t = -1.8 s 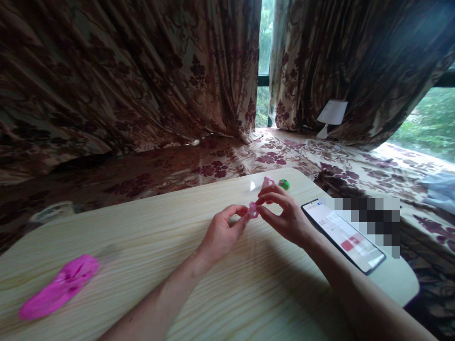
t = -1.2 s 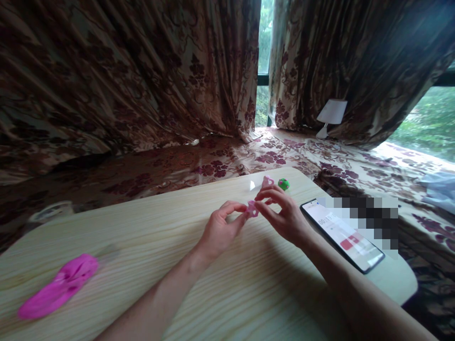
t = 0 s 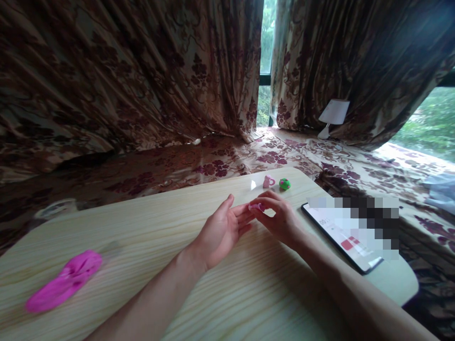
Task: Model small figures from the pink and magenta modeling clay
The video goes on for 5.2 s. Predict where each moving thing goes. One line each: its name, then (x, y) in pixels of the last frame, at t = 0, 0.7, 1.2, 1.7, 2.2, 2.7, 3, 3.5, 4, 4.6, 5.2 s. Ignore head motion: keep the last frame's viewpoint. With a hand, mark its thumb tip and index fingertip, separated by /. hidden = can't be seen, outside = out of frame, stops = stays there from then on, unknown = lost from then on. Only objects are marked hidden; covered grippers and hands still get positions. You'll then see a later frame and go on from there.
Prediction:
small pink clay figure with loops: (257, 207) (275, 198) (274, 198) (275, 191) (277, 188) (277, 188) (277, 190) (279, 190) (251, 229) (254, 236) (256, 236)
left hand: (236, 195)/(262, 205) (243, 201)/(247, 200) (261, 204)/(263, 196) (279, 194)/(275, 194) (278, 190)/(274, 189) (279, 190)/(274, 188) (273, 192)/(270, 188) (280, 193)/(276, 192) (250, 231)/(254, 226) (254, 237)/(259, 236) (254, 239)/(261, 240)
right hand: (256, 209)/(250, 208) (268, 200)/(264, 192) (274, 202)/(270, 191) (300, 187)/(297, 183) (303, 184)/(299, 182) (302, 185)/(298, 184) (302, 184)/(298, 185) (295, 183)/(288, 182) (256, 219)/(249, 227) (254, 226)/(254, 232) (256, 213)/(253, 223)

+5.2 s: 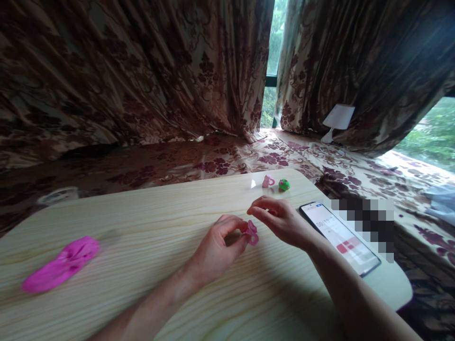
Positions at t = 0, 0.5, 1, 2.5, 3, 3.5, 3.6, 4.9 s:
left hand: (249, 235)/(256, 237) (250, 236)/(255, 243) (252, 236)/(255, 238) (240, 227)/(243, 224) (240, 226)/(243, 228) (249, 234)/(248, 231) stops
right hand: (253, 210)/(249, 220) (251, 225)/(246, 229) (251, 216)/(247, 221) (247, 222)/(246, 229) (248, 227)/(247, 233) (247, 227)/(246, 231) (247, 226)/(247, 231) (253, 229)/(249, 229)

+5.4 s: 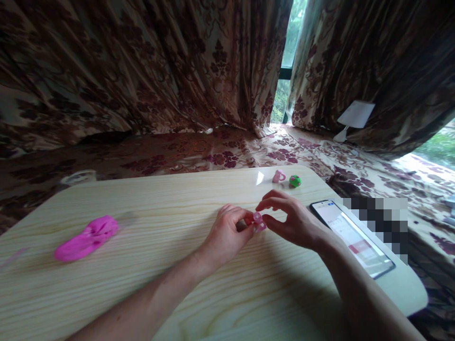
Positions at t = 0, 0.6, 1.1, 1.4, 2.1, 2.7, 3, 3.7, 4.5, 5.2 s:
right hand: (265, 219)/(257, 215) (262, 222)/(259, 216) (266, 219)/(263, 221) (266, 218)/(264, 223) (267, 216)/(266, 221) (266, 223)/(264, 219) stops

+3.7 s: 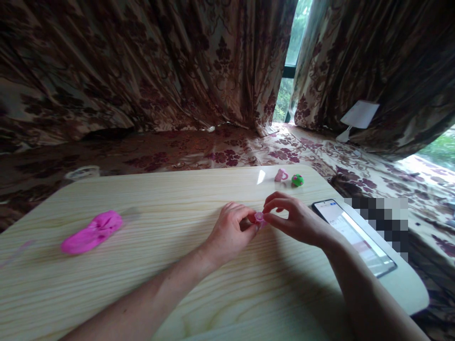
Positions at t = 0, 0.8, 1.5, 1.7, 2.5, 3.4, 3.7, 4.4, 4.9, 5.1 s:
right hand: (265, 216)/(265, 219) (264, 218)/(266, 220) (266, 214)/(264, 218) (267, 214)/(264, 216) (267, 213)/(264, 220) (266, 216)/(260, 217) (264, 216)/(262, 220) (264, 218)/(261, 219) (264, 215)/(261, 213) (267, 211)/(262, 209)

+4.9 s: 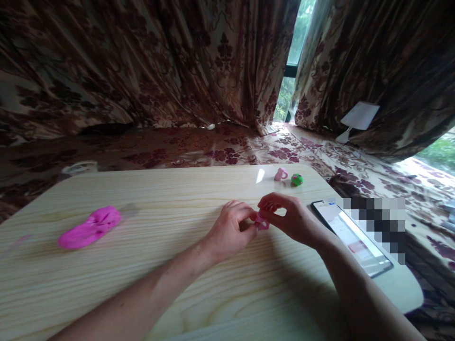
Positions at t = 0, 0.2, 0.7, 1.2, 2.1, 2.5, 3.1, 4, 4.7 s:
right hand: (264, 214)/(261, 212) (267, 210)/(261, 207) (267, 207)/(261, 206) (265, 210)/(262, 218) (267, 210)/(263, 214) (261, 215)/(262, 215) (259, 217)/(258, 220) (261, 219)/(262, 223) (260, 219)/(255, 213)

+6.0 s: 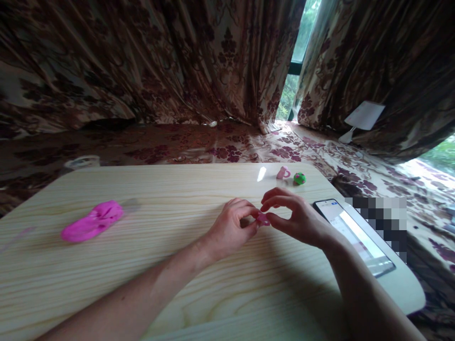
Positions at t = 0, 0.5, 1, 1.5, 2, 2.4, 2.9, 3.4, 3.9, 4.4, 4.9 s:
left hand: (259, 222)/(267, 222) (259, 220)/(267, 222) (261, 216)/(258, 219) (262, 215)/(259, 220) (259, 215)/(255, 219) (258, 212)/(256, 217) (260, 217)/(262, 217) (259, 219)/(259, 220) (257, 211)/(258, 213) stops
right hand: (267, 217)/(261, 215) (267, 216)/(263, 215) (267, 215)/(264, 216) (265, 214)/(261, 217) (264, 214)/(260, 217) (265, 210)/(263, 214) (269, 206)/(263, 208) (262, 216)/(260, 215) (264, 210)/(263, 213) stops

